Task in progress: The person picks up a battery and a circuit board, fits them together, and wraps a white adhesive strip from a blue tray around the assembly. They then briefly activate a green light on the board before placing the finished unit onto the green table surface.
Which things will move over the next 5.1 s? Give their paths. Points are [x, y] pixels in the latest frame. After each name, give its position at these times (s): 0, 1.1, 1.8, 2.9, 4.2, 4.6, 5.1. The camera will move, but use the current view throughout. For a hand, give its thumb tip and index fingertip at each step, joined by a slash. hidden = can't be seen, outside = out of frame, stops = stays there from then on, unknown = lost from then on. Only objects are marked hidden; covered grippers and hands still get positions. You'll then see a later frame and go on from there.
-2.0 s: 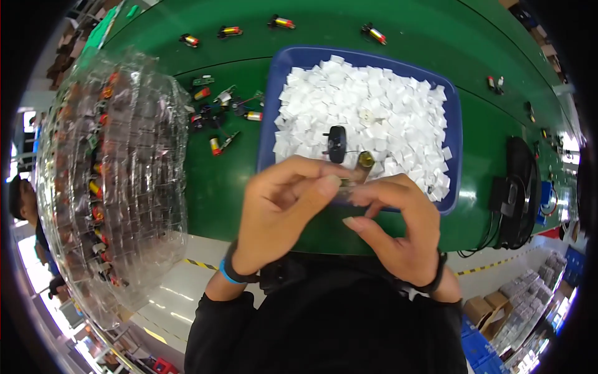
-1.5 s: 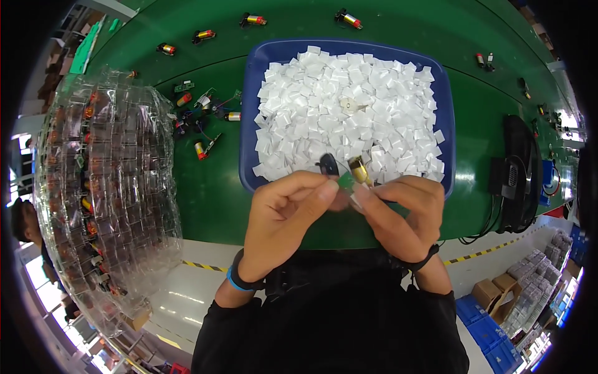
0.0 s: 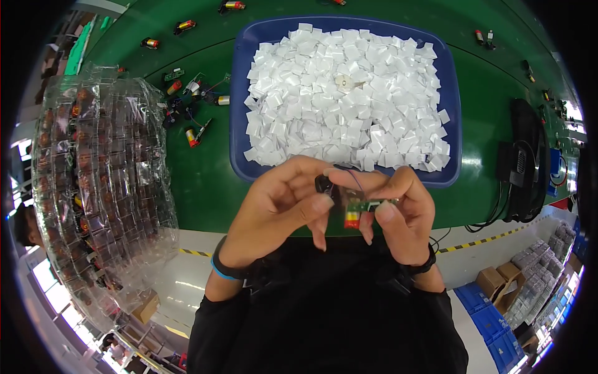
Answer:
battery and circuit board assembly: [353, 203] [347, 202] [343, 202] [347, 211] [364, 198] [355, 181] [344, 165]
left hand: [325, 198]/[340, 173] [337, 210]/[333, 176] [333, 217]/[325, 179] [342, 239]/[329, 190] [343, 204]/[342, 172] [347, 204]/[347, 174] [333, 186]/[326, 132]
right hand: [382, 200]/[380, 200] [365, 210]/[370, 198] [362, 209]/[364, 196] [362, 230]/[367, 208] [375, 222]/[378, 192] [373, 193]/[377, 175] [380, 117]/[370, 105]

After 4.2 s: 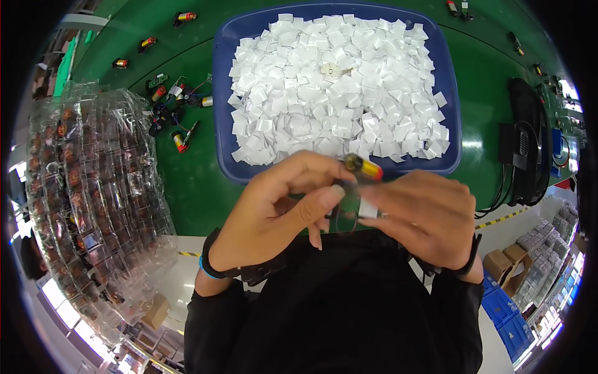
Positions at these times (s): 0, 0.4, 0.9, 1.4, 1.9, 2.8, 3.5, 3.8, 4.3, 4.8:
battery and circuit board assembly: [358, 192] [345, 174] [328, 162] [341, 187] [335, 187] [335, 187] [324, 175] [330, 187] [339, 183] [342, 193]
left hand: [335, 200]/[333, 165] [340, 199]/[338, 167] [324, 182]/[311, 125] [331, 198]/[320, 134] [331, 200]/[332, 161] [341, 202]/[357, 168] [329, 195]/[319, 153] [328, 199]/[324, 159] [329, 191]/[329, 156] [338, 202]/[330, 163]
right hand: [372, 217]/[372, 185] [368, 185]/[371, 166] [369, 104]/[356, 91] [360, 175]/[356, 167] [363, 194]/[366, 173] [379, 193]/[383, 188] [339, 211]/[360, 172] [345, 207]/[367, 178] [353, 190]/[367, 172] [354, 197]/[372, 169]

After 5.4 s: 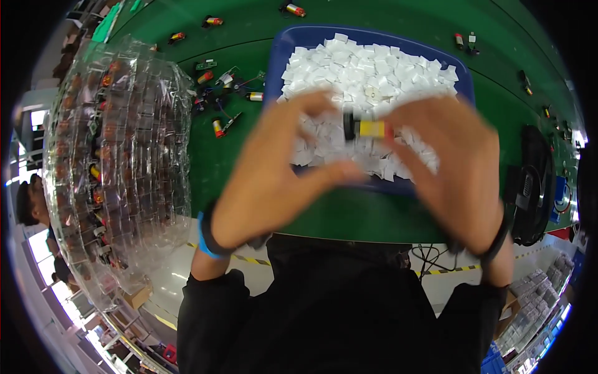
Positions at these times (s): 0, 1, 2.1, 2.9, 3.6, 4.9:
battery and circuit board assembly: [367, 128] [326, 7] stops
battery and circuit board assembly: [225, 80] [376, 195] [385, 213] [380, 192] [384, 211] [383, 180]
left hand: [337, 147]/[337, 104] [371, 181]/[366, 180] [354, 203]/[369, 177] [362, 200]/[370, 174] [368, 217]/[371, 187] [371, 215]/[374, 175]
right hand: [397, 144]/[398, 123] [390, 212]/[379, 170] [399, 212]/[415, 200] [391, 209]/[408, 200] [385, 230]/[406, 215] [400, 206]/[411, 187]

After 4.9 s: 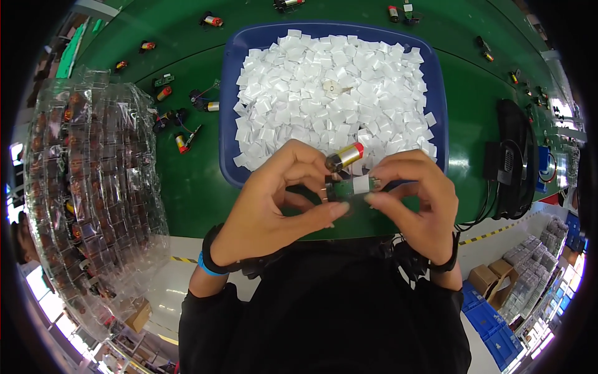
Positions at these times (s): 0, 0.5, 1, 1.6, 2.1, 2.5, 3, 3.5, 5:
battery and circuit board assembly: [348, 175] [339, 176] [336, 156] [333, 177] [332, 178] [321, 172] [313, 156] [352, 136] [352, 143]
left hand: [337, 213]/[335, 172] [335, 207]/[328, 169] [328, 177]/[324, 154] [329, 159]/[347, 156] [335, 191]/[345, 157] [338, 188]/[341, 148] [327, 172]/[324, 134] [358, 150]/[354, 106] [326, 155]/[347, 117]
right hand: [368, 199]/[376, 179] [357, 183]/[363, 167] [369, 148]/[367, 114] [351, 200]/[354, 196] [364, 195]/[361, 182] [354, 180]/[348, 173] [356, 166]/[361, 152] [389, 134]/[378, 122] [357, 154]/[352, 150]

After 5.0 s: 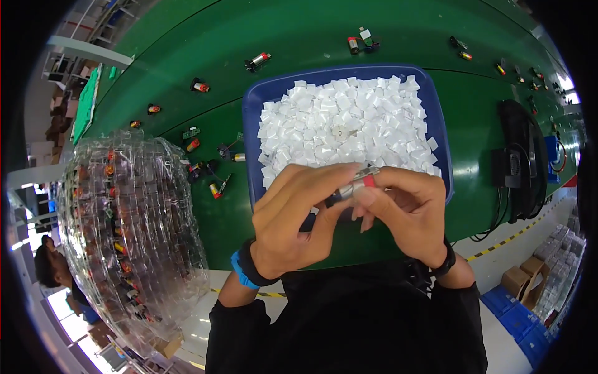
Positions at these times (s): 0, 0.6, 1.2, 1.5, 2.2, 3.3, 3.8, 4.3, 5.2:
battery and circuit board assembly: [356, 185] [296, 39] [247, 64] stops
battery and circuit board assembly: [362, 43] [362, 43] [369, 50] [359, 133] [348, 159] [350, 179] [351, 186] [354, 193] [353, 177]
left hand: [337, 196]/[347, 168] [312, 40]/[308, 38] [369, 70]/[351, 77] [352, 138]/[358, 142] [355, 187]/[354, 162] [341, 185]/[344, 169] [344, 204]/[344, 171] [341, 215]/[343, 172] [341, 193]/[352, 167]
right hand: [361, 194]/[358, 190] [361, 63]/[357, 49] [393, 42]/[391, 37] [389, 139]/[390, 127] [379, 172]/[371, 167] [363, 192]/[361, 171] [369, 199]/[371, 184] [366, 219]/[365, 188] [373, 188]/[373, 179]

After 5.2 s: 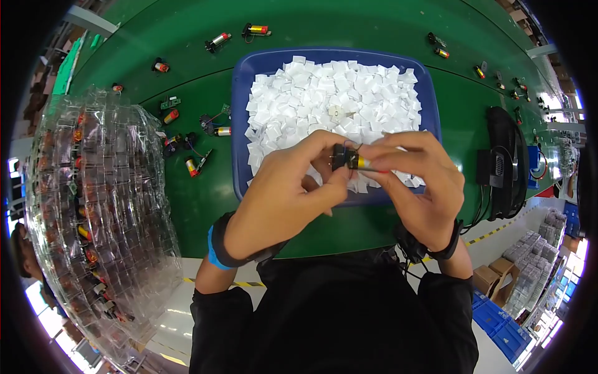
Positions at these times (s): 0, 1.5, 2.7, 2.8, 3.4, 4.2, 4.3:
battery and circuit board assembly: [357, 160] [366, 171] [207, 58] stops
battery and circuit board assembly: [218, 126] [218, 126] [210, 121] [204, 117] [337, 194] [339, 202] [340, 207]
left hand: [338, 177]/[351, 150] [342, 182]/[352, 148] [202, 121]/[194, 112] [200, 120]/[192, 111] [328, 199]/[332, 184] [327, 190]/[316, 167] [331, 191]/[321, 169]
right hand: [374, 174]/[379, 163] [366, 182]/[354, 167] [379, 225]/[372, 212] [378, 225]/[371, 212] [355, 206]/[357, 177] [369, 214]/[376, 208] [369, 225]/[378, 216]

